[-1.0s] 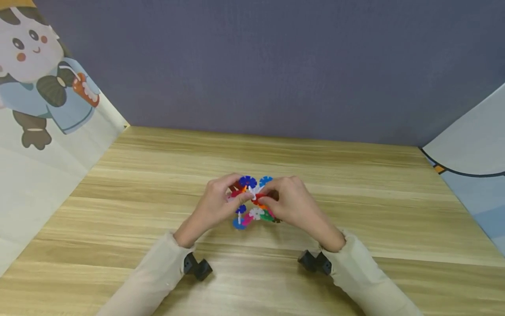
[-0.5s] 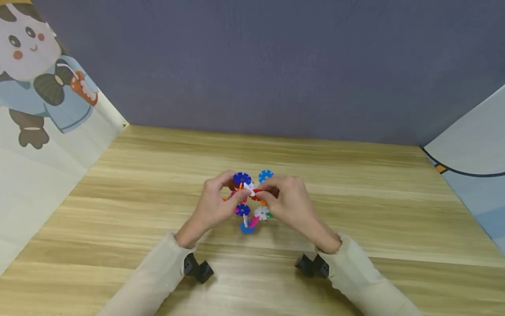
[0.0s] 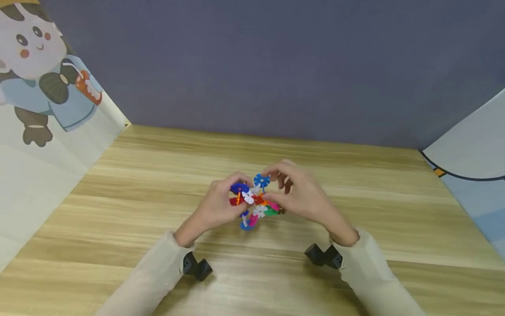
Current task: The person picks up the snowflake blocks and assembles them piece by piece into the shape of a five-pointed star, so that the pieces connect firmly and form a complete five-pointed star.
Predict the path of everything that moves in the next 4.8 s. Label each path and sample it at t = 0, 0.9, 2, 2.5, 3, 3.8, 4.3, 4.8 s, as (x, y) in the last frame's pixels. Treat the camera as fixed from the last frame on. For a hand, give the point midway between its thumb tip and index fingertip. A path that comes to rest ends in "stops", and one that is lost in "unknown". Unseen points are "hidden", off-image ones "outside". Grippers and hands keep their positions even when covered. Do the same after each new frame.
multicolored snowflake block star: (255, 203) (259, 203) (256, 197) (254, 204) (252, 203) (257, 189) (261, 176) hidden
left hand: (253, 197) (253, 194) (248, 186) (246, 193) (245, 194) (243, 179) (236, 169) unknown
right hand: (264, 189) (270, 195) (270, 190) (268, 195) (266, 193) (279, 180) (287, 168) unknown

